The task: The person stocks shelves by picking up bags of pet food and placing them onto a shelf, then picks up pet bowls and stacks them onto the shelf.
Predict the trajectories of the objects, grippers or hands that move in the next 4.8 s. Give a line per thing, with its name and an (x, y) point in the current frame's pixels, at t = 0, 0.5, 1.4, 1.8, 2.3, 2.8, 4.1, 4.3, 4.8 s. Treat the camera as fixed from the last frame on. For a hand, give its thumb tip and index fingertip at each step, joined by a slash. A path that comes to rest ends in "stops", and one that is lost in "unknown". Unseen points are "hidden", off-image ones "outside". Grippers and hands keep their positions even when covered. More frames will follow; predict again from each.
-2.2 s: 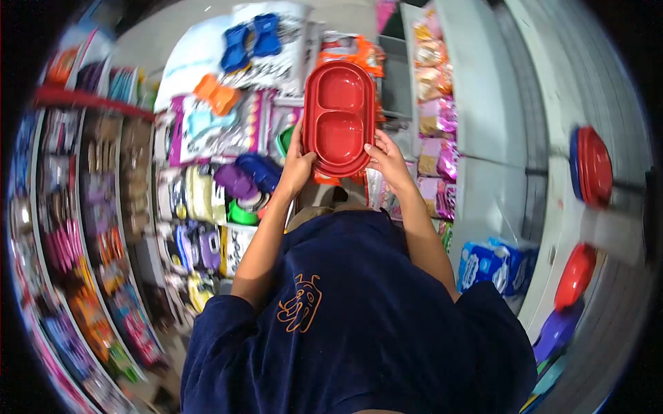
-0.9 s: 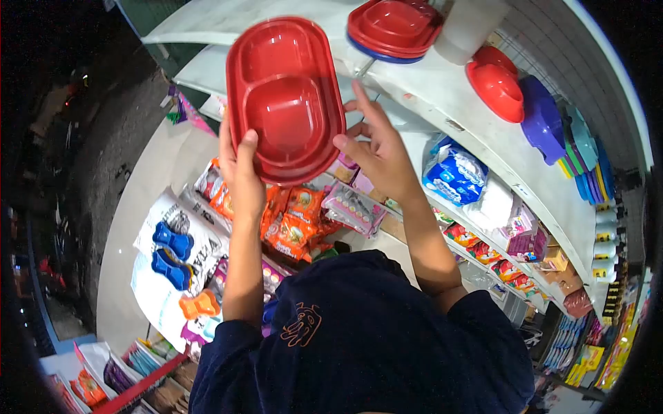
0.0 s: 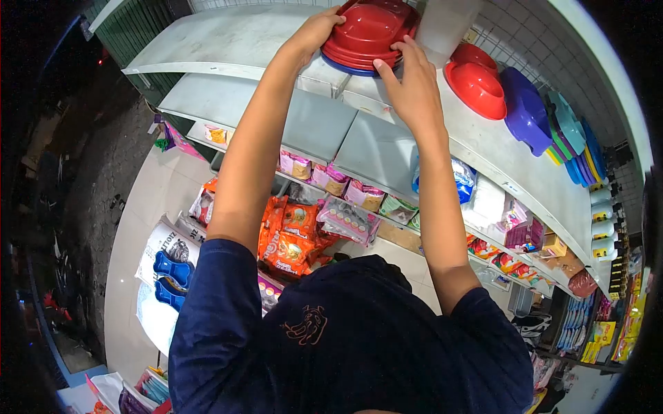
red double pet bowl: (371, 27) (367, 27) (355, 54) stops
dark blue double pet bowl: (284, 329) (284, 329) (284, 329) (284, 329) (284, 329) (284, 329) (258, 289) (264, 226) (326, 82)
left hand: (343, 14)/(350, 9) (355, 21)/(353, 14) (229, 303)/(216, 289) (331, 408)/(318, 408) outside (324, 347)/(319, 348) (258, 314)/(242, 314) (254, 250)/(230, 242) (289, 88)/(270, 72)
right hand: (380, 64)/(399, 42) (355, 44)/(388, 28) (250, 252)/(240, 254) (253, 333)/(256, 340) (284, 369)/(284, 372) (289, 323)/(285, 317) (260, 266)/(256, 271) (285, 207)/(272, 197) (362, 176)/(367, 92)

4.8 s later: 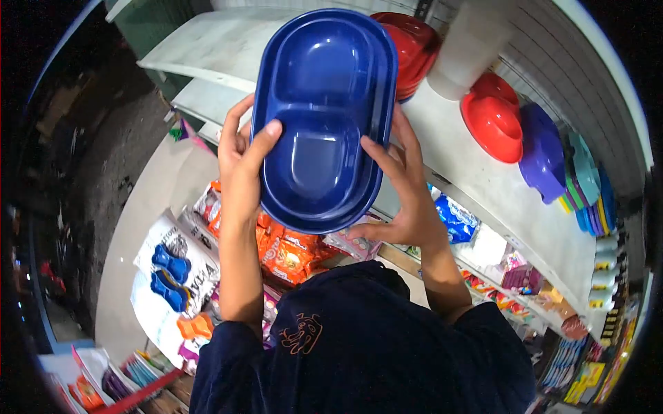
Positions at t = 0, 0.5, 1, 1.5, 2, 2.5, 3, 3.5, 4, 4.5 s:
dark blue double pet bowl: (323, 117) (380, 28) (387, 42) stops
purple double pet bowl: (273, 352) (273, 352) (273, 352) (273, 352) (273, 352) (273, 352) (273, 352) (273, 352) (286, 347) (291, 366)
left hand: (280, 125)/(266, 99) (356, 1)/(356, 11) (370, 23)/(367, 31) (372, 19)/(375, 26) (193, 230)/(196, 203) (256, 403)/(244, 396) (293, 380)/(287, 374) (298, 354)/(294, 357) (280, 360)/(271, 367) (285, 382)/(283, 388)
right hand: (348, 227)/(363, 139) (395, 72)/(427, 29) (392, 82)/(424, 39) (391, 69)/(418, 44) (275, 206)/(259, 175) (247, 283)/(237, 287) (264, 340)/(260, 342) (275, 325)/(274, 325) (273, 349)/(266, 344) (268, 353)/(268, 360)

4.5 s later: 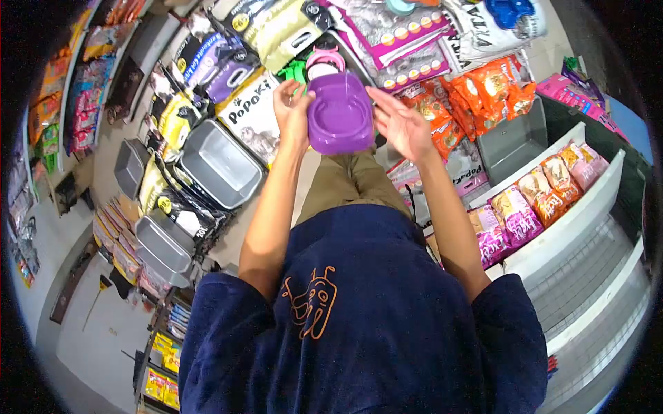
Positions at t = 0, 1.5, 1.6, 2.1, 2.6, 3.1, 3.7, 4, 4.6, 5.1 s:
purple double pet bowl: (340, 113) (424, 354) (413, 368) (371, 389) (330, 407) outside outside outside outside outside
left hand: (311, 94)/(292, 80) (450, 351)/(458, 348) (451, 361)/(452, 357) (395, 389)/(395, 386) (340, 408)/(363, 400) outside outside outside outside outside
right hand: (397, 108)/(374, 90) (407, 365)/(412, 364) (396, 381)/(404, 379) (375, 403)/(383, 402) outside outside outside outside outside outside

